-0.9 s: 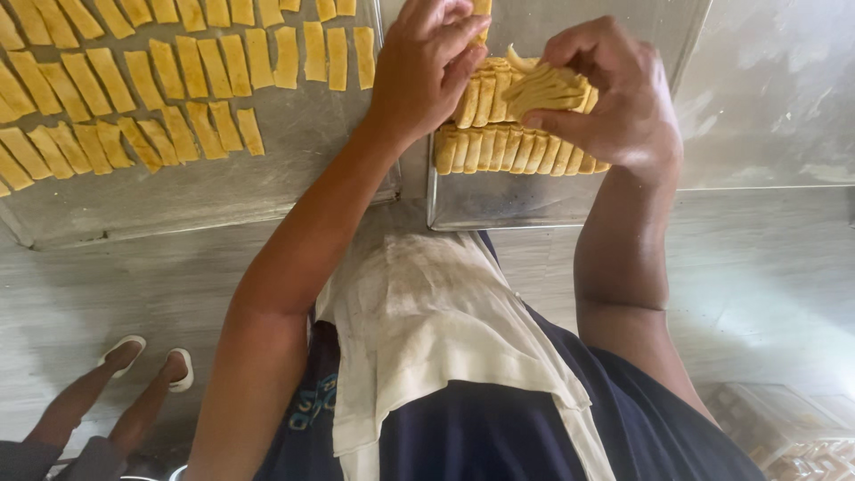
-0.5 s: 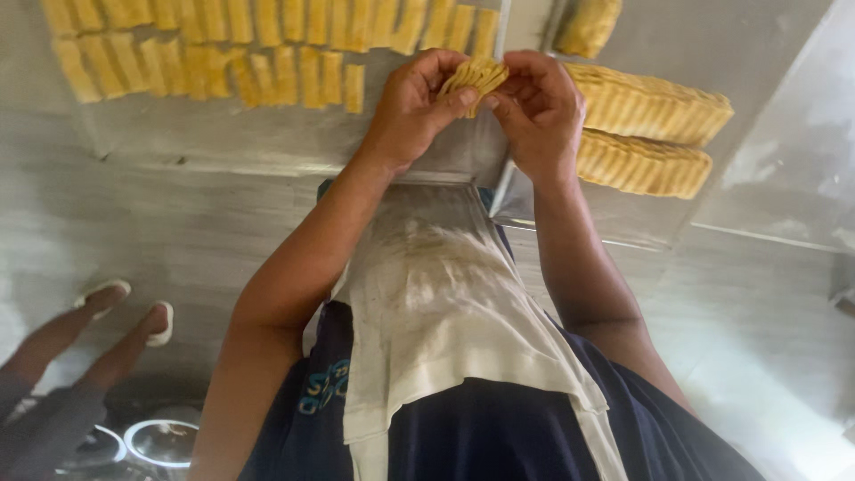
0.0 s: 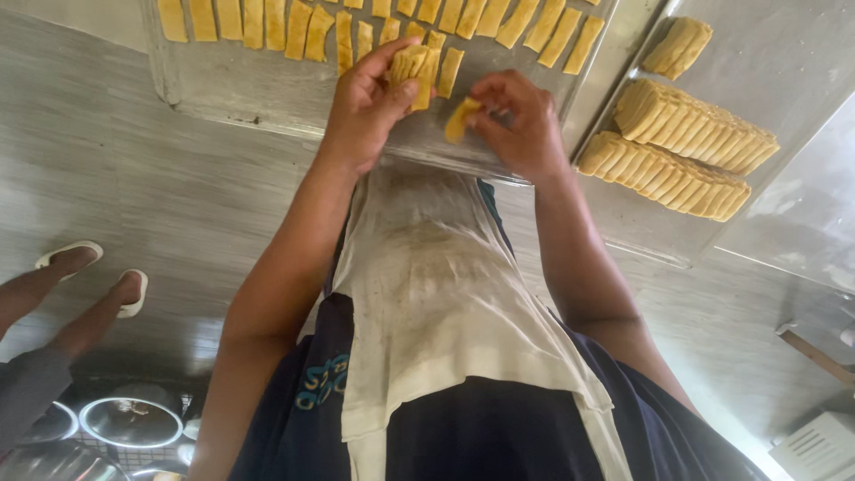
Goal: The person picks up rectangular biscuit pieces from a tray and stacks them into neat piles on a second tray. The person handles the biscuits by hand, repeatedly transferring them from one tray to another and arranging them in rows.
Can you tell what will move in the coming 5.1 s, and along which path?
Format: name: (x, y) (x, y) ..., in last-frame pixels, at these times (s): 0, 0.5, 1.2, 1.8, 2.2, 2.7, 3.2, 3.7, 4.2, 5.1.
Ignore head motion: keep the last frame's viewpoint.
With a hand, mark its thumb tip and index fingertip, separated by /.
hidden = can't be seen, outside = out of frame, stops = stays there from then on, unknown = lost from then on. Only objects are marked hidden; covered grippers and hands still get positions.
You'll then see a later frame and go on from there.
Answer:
bunch of yellow biscuit strips: (412, 69) (470, 96) (451, 102) (475, 105) (480, 99) (487, 118) (436, 108) (332, 113) (233, 128) (331, 42)
bunch of yellow biscuit strips: (677, 47) (677, 47) (677, 47) (677, 47) (677, 47) (677, 47) (677, 47) (623, 53) (694, 46) (348, 36)
yellow biscuit strip: (461, 119) (493, 67) (493, 67) (493, 67) (493, 67) (493, 67) (493, 67) (493, 67) (493, 67) hidden
yellow biscuit strip: hidden hidden (493, 101) (508, 67) (508, 67) (508, 67) (508, 67) (508, 67) (508, 67) hidden
yellow biscuit strip: hidden hidden hidden (503, 75) (636, 84) stops
yellow biscuit strip: hidden hidden hidden hidden (497, 132) (507, 85) (650, 88) stops
left hand: (421, 86)/(419, 41) (472, 110)/(474, 65) (449, 103)/(457, 74) (469, 106)/(477, 83) (475, 100)/(484, 82) (484, 117)/(492, 98) (431, 111)/(436, 101) (327, 125)/(328, 108) (237, 127)/(223, 108) (332, 57)/(325, 28)
right hand: (472, 112)/(482, 90) (490, 100)/(504, 68) (488, 107)/(496, 90) (499, 95)/(511, 67) (500, 140)/(517, 133) (507, 120)/(520, 89) (615, 78)/(644, 27) (599, 67)/(614, 36) (693, 65)/(710, 23) (386, 92)/(396, 35)

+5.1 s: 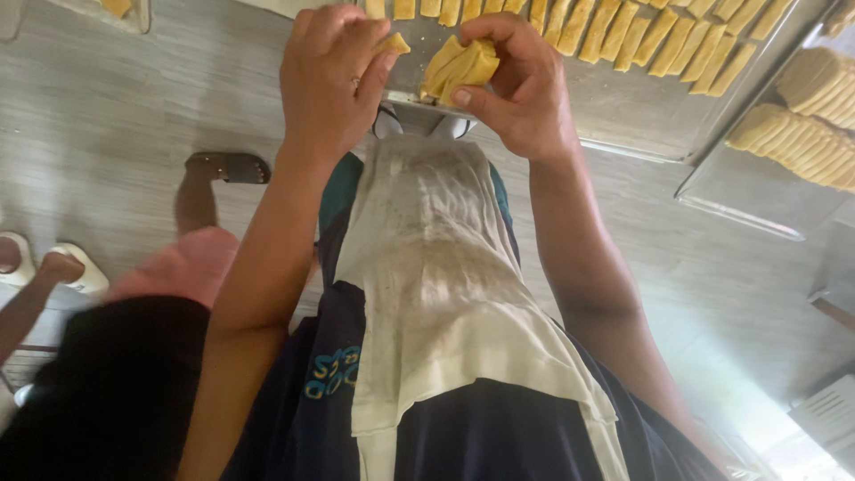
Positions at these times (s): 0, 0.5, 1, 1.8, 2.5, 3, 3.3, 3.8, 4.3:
bunch of yellow biscuit strips: (461, 69) (434, 54) (354, 21) (493, 57) (493, 50) (541, 84) (553, 86) (577, 82) (581, 87)
yellow biscuit strip: hidden hidden hidden hidden (497, 115) (565, 43) stops
yellow biscuit strip: hidden hidden hidden hidden hidden hidden (517, 91) (519, 111) (533, 94)
left hand: (393, 60)/(387, 31) (438, 71)/(440, 44) (375, 24)/outside (465, 78)/(468, 33) (458, 57)/(467, 31) (488, 95)/(504, 66) (496, 96)/(505, 69) (501, 83)/(514, 69) (506, 84)/(520, 70)
right hand: (452, 94)/(465, 35) (452, 77)/(470, 37) (456, 79)/(463, 62) (487, 92)/(506, 68) (495, 110)/(515, 104) (504, 101)/(522, 74) (520, 96)/(540, 77) (521, 119)/(544, 115) (529, 105)/(551, 84)

